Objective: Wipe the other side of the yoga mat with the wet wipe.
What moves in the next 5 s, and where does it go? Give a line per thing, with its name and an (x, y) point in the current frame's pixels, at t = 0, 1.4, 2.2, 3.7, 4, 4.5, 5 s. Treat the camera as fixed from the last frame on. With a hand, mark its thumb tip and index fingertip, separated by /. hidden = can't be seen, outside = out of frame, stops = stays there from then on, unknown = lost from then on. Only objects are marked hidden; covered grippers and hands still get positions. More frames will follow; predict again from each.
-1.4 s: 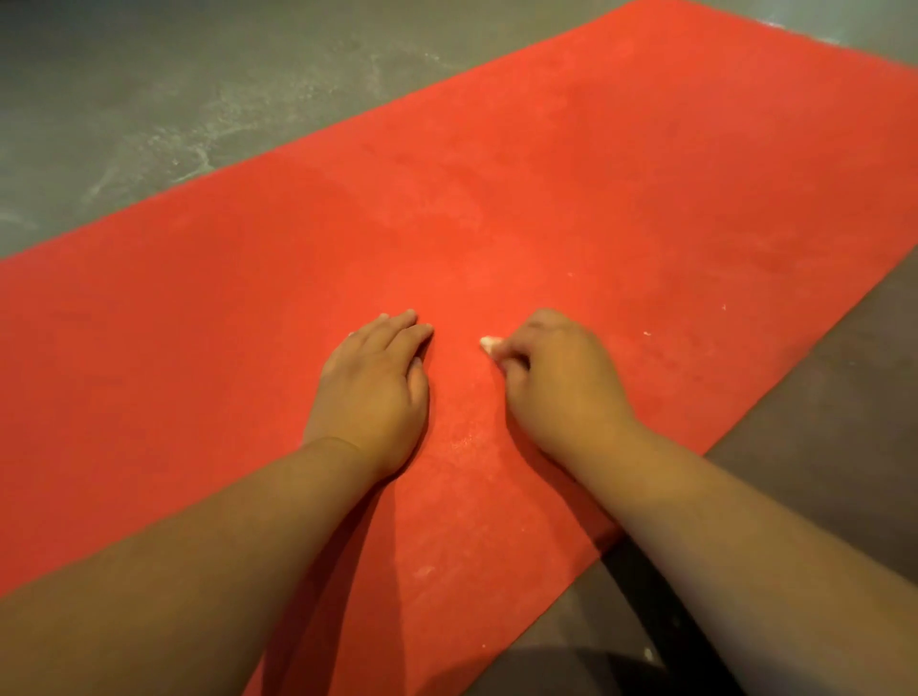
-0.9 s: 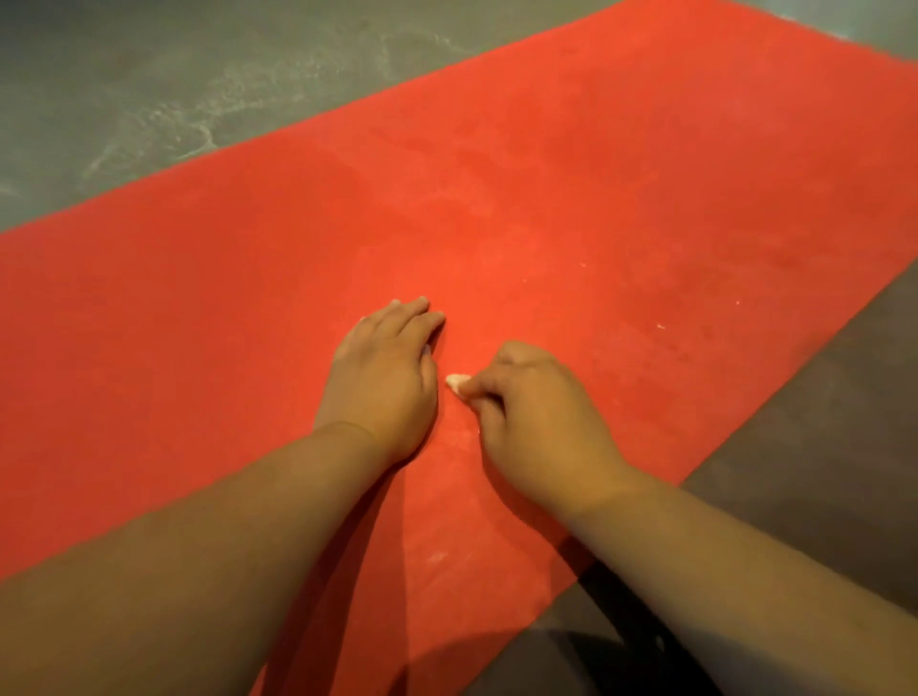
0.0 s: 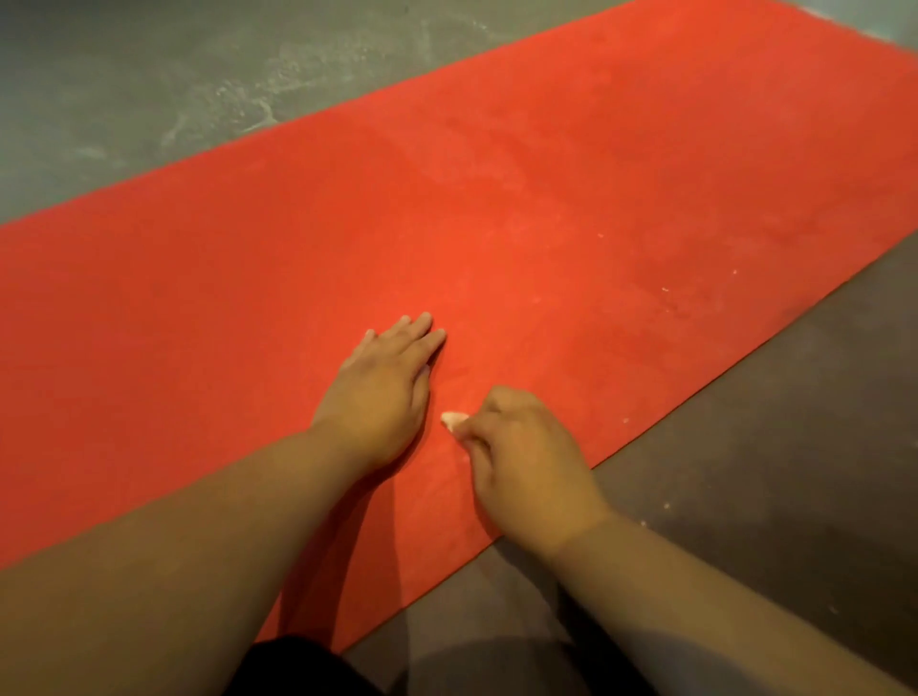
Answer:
crumpled white wet wipe: (455, 422) (509, 463) (643, 388) hidden hidden (602, 395) (542, 356)
left hand: (423, 361)/(443, 321) (415, 389)/(422, 369) (545, 363)/(538, 331) (610, 401)/(631, 409) (601, 435)/(617, 444) (532, 339)/(549, 318) (380, 337)/(362, 294)
right hand: (456, 425)/(448, 432) (524, 460)/(510, 461) (662, 383)/(639, 370) (698, 353)/(674, 345) (700, 354)/(676, 347) (617, 363)/(603, 355) (521, 351)/(518, 341)

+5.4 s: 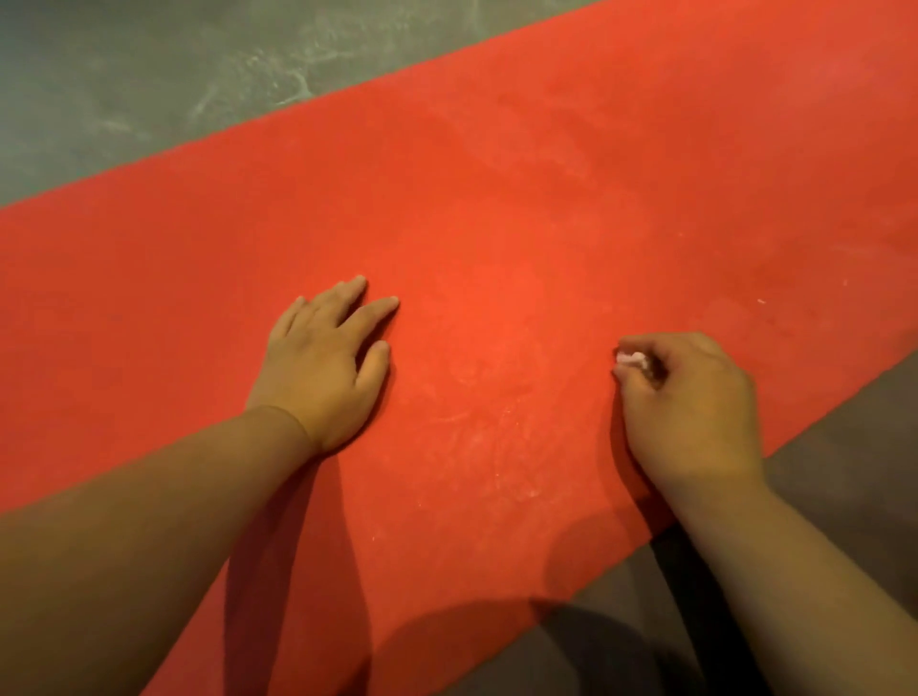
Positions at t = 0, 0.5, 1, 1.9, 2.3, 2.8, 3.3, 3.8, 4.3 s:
crumpled white wet wipe: (634, 360) (496, 273) (451, 209) (751, 308) (739, 368) (762, 381) (730, 323) (716, 287) (738, 255)
left hand: (385, 346)/(389, 304) (382, 341)/(387, 297) (381, 342)/(387, 300) (631, 363)/(622, 304) (674, 361)/(673, 305) (675, 356)/(672, 303) (678, 362)/(667, 312) (673, 344)/(662, 308) (665, 343)/(661, 308)
right hand: (620, 363)/(614, 346) (494, 262)/(499, 266) (454, 205)/(457, 200) (764, 310)/(757, 305) (764, 367)/(754, 365) (776, 368)/(770, 375) (734, 309)/(732, 317) (717, 278)/(717, 277) (749, 250)/(747, 251)

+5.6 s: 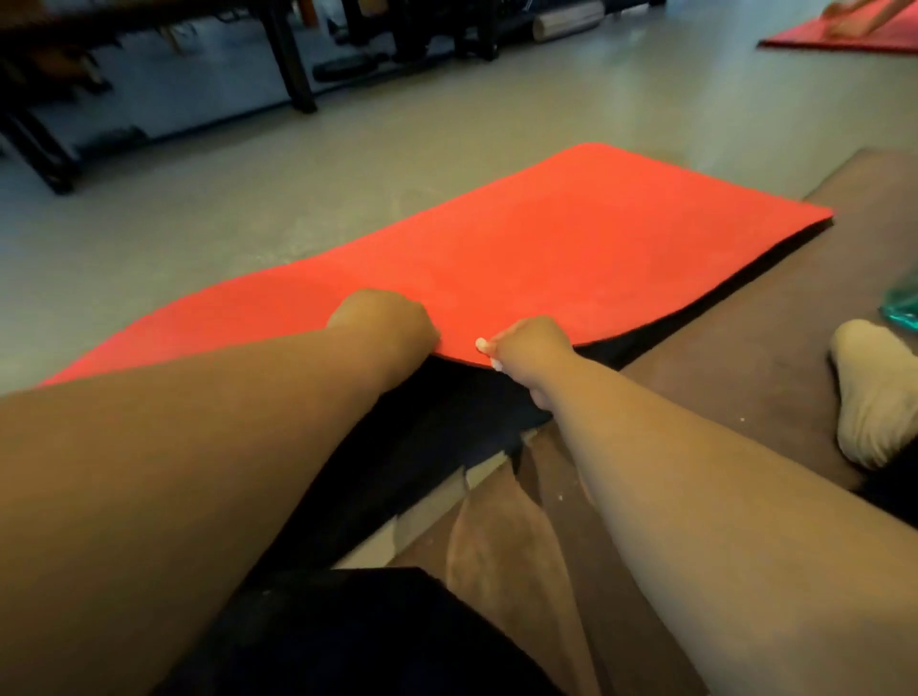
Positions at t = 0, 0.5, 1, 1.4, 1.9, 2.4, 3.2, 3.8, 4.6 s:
red yoga mat: hidden (239, 408) (287, 393) stops
crumpled white wet wipe: hidden (348, 478) (400, 475) (452, 438) (447, 458) (431, 468) (392, 463) (415, 423) (365, 480)

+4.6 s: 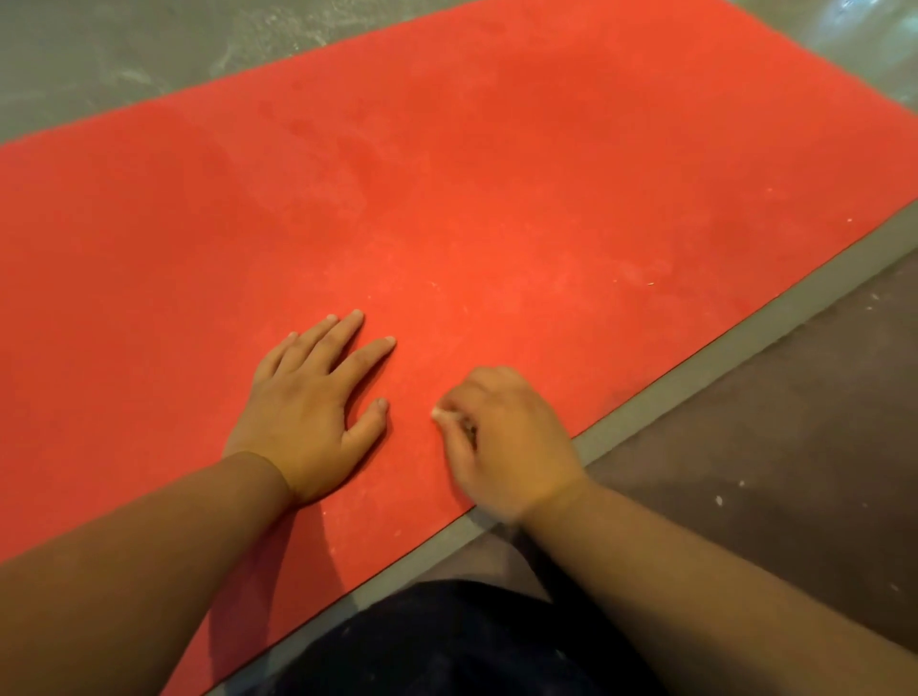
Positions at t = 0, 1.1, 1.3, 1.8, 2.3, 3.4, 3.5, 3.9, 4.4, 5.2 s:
crumpled white wet wipe: (440, 415) (566, 336) (556, 317) (485, 326) (424, 352) (402, 320) (344, 258) (403, 255) (453, 298) (496, 261)
left hand: (382, 401)/(386, 342) (380, 396)/(385, 339) (381, 397)/(384, 338) (377, 392)/(367, 326) (371, 381)/(358, 323) (404, 321)/(395, 322) (343, 248)/(333, 250) (401, 245)/(394, 245) (451, 295)/(441, 298) (493, 248)/(480, 247)
right hand: (442, 411)/(442, 418) (562, 330)/(571, 347) (560, 314)/(560, 326) (481, 323)/(480, 329) (412, 346)/(413, 349) (517, 343)/(516, 310) stops

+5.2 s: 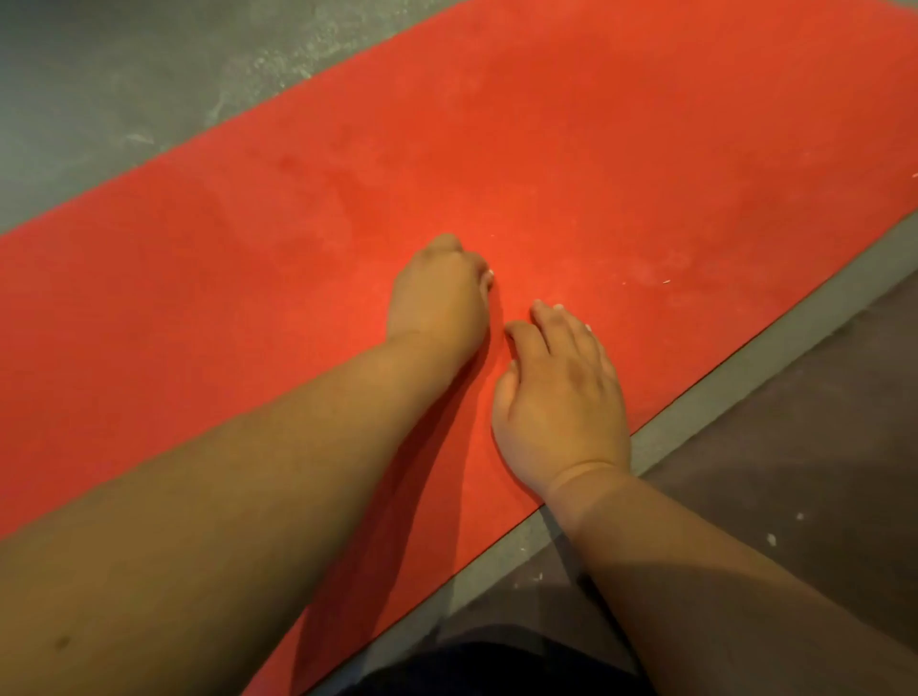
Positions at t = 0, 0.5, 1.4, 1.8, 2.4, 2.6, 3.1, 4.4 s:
crumpled white wet wipe: (491, 277) (457, 305) (411, 367) (333, 395) (261, 557) (316, 384) (277, 425) (346, 234)
left hand: (484, 264)/(473, 264) (445, 306)/(445, 309) (257, 334)/(254, 301) (258, 327)/(246, 280) (252, 358)/(256, 308) (252, 351)/(252, 302) (246, 342)/(224, 293) (232, 317)/(207, 273)
right hand: (518, 369)/(517, 331) (517, 370)/(516, 331) (430, 375)/(429, 368) (337, 393)/(329, 391) (260, 572)/(271, 574) (315, 374)/(334, 378) (290, 413)/(282, 422) (345, 225)/(351, 224)

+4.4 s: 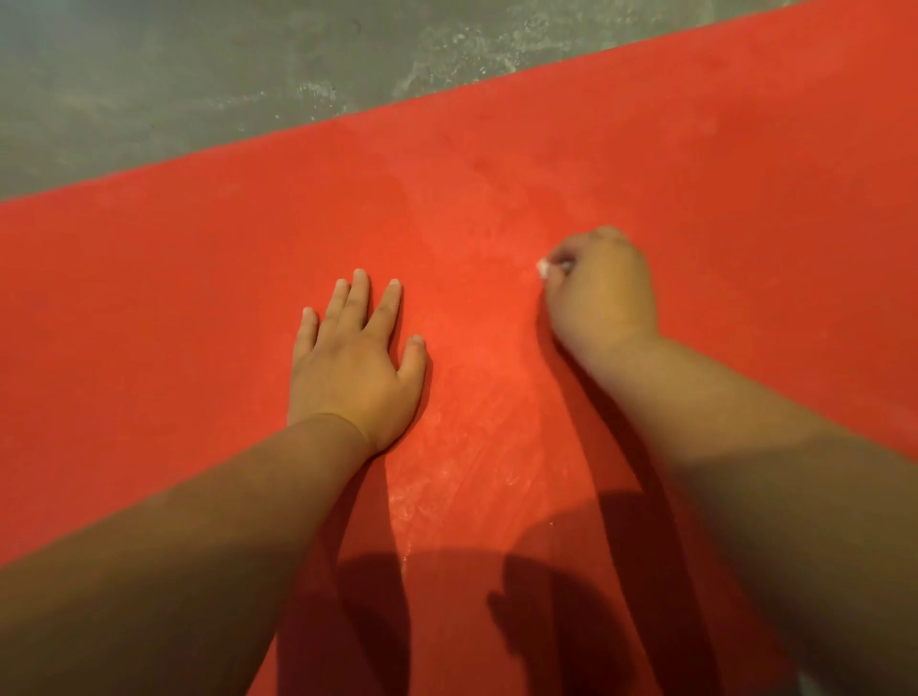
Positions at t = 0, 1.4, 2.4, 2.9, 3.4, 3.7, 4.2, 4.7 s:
crumpled white wet wipe: (546, 268) (477, 263) (438, 271) (498, 197) (521, 172) (442, 208) (446, 187) (496, 142)
left hand: (414, 332)/(393, 272) (388, 263)/(373, 273) (392, 242)/(375, 195) (392, 241)/(376, 192) (392, 235)/(377, 191) stops
right hand: (553, 260)/(553, 258) (479, 260)/(478, 261) (442, 265)/(453, 274) (496, 186)/(508, 192) (525, 160)/(529, 168) (447, 197)/(453, 204) (452, 173)/(456, 175) (494, 137)/(498, 138)

